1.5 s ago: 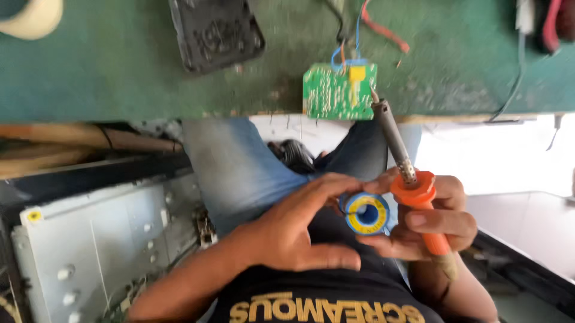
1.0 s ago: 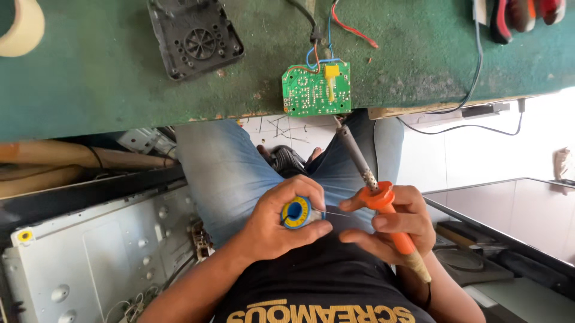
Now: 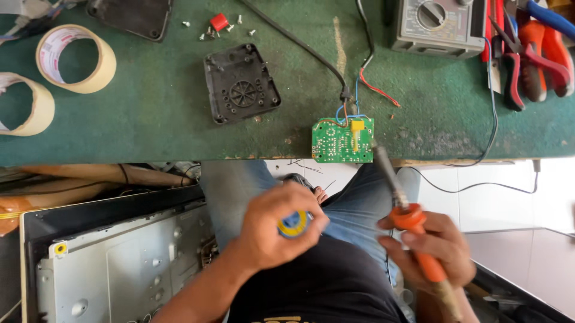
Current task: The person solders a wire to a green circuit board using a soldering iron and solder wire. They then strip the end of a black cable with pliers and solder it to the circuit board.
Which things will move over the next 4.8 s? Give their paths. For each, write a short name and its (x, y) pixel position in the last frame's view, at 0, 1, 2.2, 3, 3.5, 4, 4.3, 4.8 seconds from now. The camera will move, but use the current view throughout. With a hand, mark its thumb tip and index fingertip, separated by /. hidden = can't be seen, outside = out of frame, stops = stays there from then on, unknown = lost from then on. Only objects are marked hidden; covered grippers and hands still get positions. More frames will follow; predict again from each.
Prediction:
orange-handled soldering iron: (409, 218) (399, 178) (402, 168) (395, 165) (393, 165) (393, 164) (393, 164) (399, 167)
blue and yellow solder spool: (293, 223) (277, 157) (280, 159) stops
left hand: (326, 220)/(321, 217) (300, 145)/(292, 146) (301, 148)/(294, 145) (302, 148)/(299, 142) stops
right hand: (383, 240)/(408, 240) (410, 189)/(417, 182) (420, 172)/(423, 168) (410, 169)/(418, 168) (409, 169)/(416, 168) (408, 166)/(417, 166) (408, 166)/(416, 166) (417, 171)/(424, 168)

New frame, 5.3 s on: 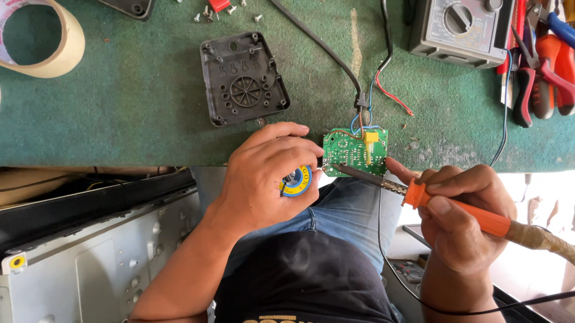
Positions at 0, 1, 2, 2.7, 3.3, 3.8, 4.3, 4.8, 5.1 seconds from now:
orange-handled soldering iron: (417, 194) (415, 195) (417, 195) (419, 194) (435, 180) (446, 214) (428, 215) (400, 230) (412, 228)
blue and yellow solder spool: (295, 180) (297, 181) (300, 181) (298, 180) (297, 180) (299, 179) (303, 178) (325, 252) (327, 243)
green circuit board: (355, 153) (355, 153) (355, 153) (355, 153) (359, 142) (360, 149) stops
left hand: (320, 167)/(314, 165) (321, 168)/(315, 167) (324, 168)/(318, 169) (322, 165)/(316, 166) (323, 168)/(318, 169) (326, 168)/(318, 170) (326, 170)/(320, 169) (359, 257)/(354, 250) (356, 254)/(363, 225)
right hand: (439, 201)/(446, 198) (438, 199)/(445, 200) (437, 199)/(442, 197) (442, 199)/(449, 197) (460, 190)/(461, 185) (465, 229)/(470, 225) (449, 228)/(451, 222) (369, 263)/(405, 269) (383, 256)/(410, 261)

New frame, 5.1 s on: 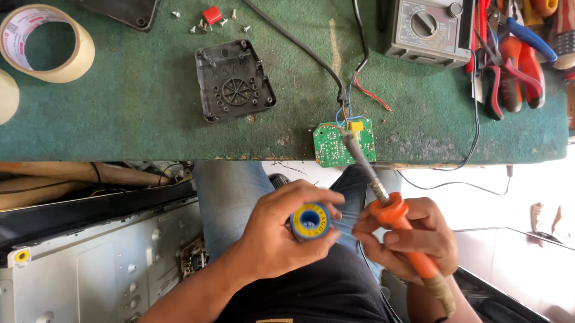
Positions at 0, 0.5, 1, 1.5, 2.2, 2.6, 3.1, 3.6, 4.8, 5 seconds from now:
orange-handled soldering iron: (392, 210) (406, 193) (394, 193) (389, 192) (388, 191) (388, 191) (396, 193) (392, 194) stops
blue and yellow solder spool: (310, 221) (268, 176) (275, 175) (279, 177) (283, 178) stops
left hand: (337, 231)/(342, 202) (296, 167)/(289, 164) (298, 164)/(292, 161) (300, 165)/(296, 160) (303, 164)/(299, 161) (302, 165)/(300, 164) (300, 164)/(297, 164) (303, 166)/(299, 168) stops
right hand: (367, 239)/(390, 239) (421, 210)/(431, 198) (407, 203)/(415, 199) (402, 201)/(408, 197) (401, 198)/(407, 196) (400, 199)/(407, 196) (409, 201)/(417, 197) (406, 201)/(411, 198) stops

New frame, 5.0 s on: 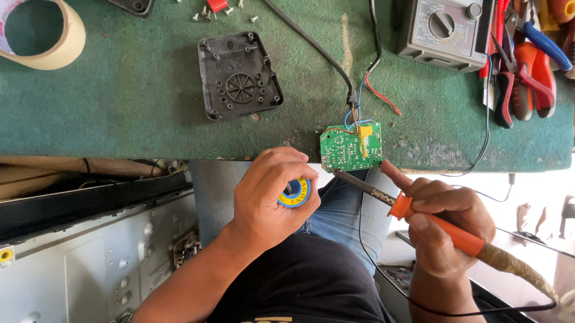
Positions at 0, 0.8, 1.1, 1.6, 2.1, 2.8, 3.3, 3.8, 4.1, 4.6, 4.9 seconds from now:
orange-handled soldering iron: (402, 206) (406, 198) (402, 196) (399, 196) (399, 197) (415, 195) (494, 185) outside outside outside outside
blue and yellow solder spool: (293, 190) (292, 180) (293, 181) (295, 180) (297, 180) (291, 177) (295, 128) (320, 107) (302, 98) (304, 101) (314, 94)
left hand: (313, 174)/(309, 175) (311, 160)/(308, 164) (313, 163)/(310, 165) (314, 162)/(310, 166) (316, 162)/(312, 165) (312, 158)/(307, 162) (306, 131)/(316, 104) (342, 117)/(348, 88) (329, 105)/(329, 95) (332, 105)/(330, 102) (340, 104)/(341, 87)
right hand: (416, 217)/(421, 212) (424, 207)/(428, 203) (421, 207)/(425, 203) (418, 207)/(421, 202) (417, 207)/(421, 203) (433, 205)/(438, 200) (507, 201)/(516, 197) outside outside outside outside

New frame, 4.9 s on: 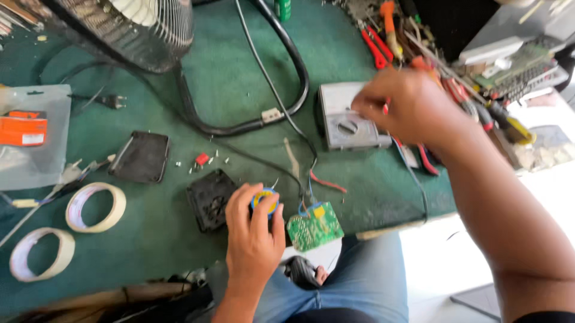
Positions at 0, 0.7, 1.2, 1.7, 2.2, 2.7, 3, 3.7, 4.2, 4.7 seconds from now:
black cable with red wire end: (270, 83) (246, 64) (246, 60) (251, 55) (238, 63) (250, 69) (249, 62) (245, 69) (244, 72) (239, 73)
left hand: (278, 207)/(275, 196) (307, 133)/(309, 125) (300, 128)/(302, 123) (298, 128)/(301, 127) (289, 128)/(289, 130) (305, 133)/(305, 132) (300, 135)/(302, 135) (306, 135)/(309, 136) (297, 129)/(298, 125) (296, 128)/(294, 118)
right hand: (357, 106)/(359, 106) (313, 122)/(315, 108) (308, 122)/(318, 95) (309, 128)/(319, 100) (310, 126)/(308, 111) (315, 129)/(315, 127) (310, 131)/(314, 130) (320, 125)/(319, 131) (417, 99)/(422, 96) (404, 111)/(411, 109)

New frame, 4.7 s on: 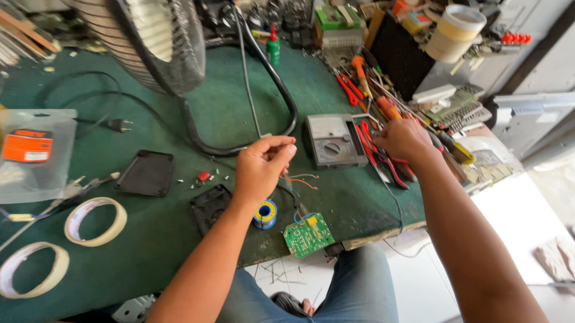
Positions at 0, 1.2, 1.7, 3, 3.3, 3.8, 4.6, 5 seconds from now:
blue-handled cutting pliers: hidden (342, 135) (321, 144) (306, 148) stops
left hand: (293, 149)/(291, 141) (288, 145)/(286, 137) (281, 140)/(278, 132) (284, 146)/(282, 139) stops
right hand: (375, 140)/(380, 140) (353, 111)/(338, 125) (310, 156)/(300, 129) (297, 152)/(306, 156) (298, 151)/(309, 158) (303, 154)/(318, 163) (302, 154)/(311, 160) (302, 154)/(316, 163)

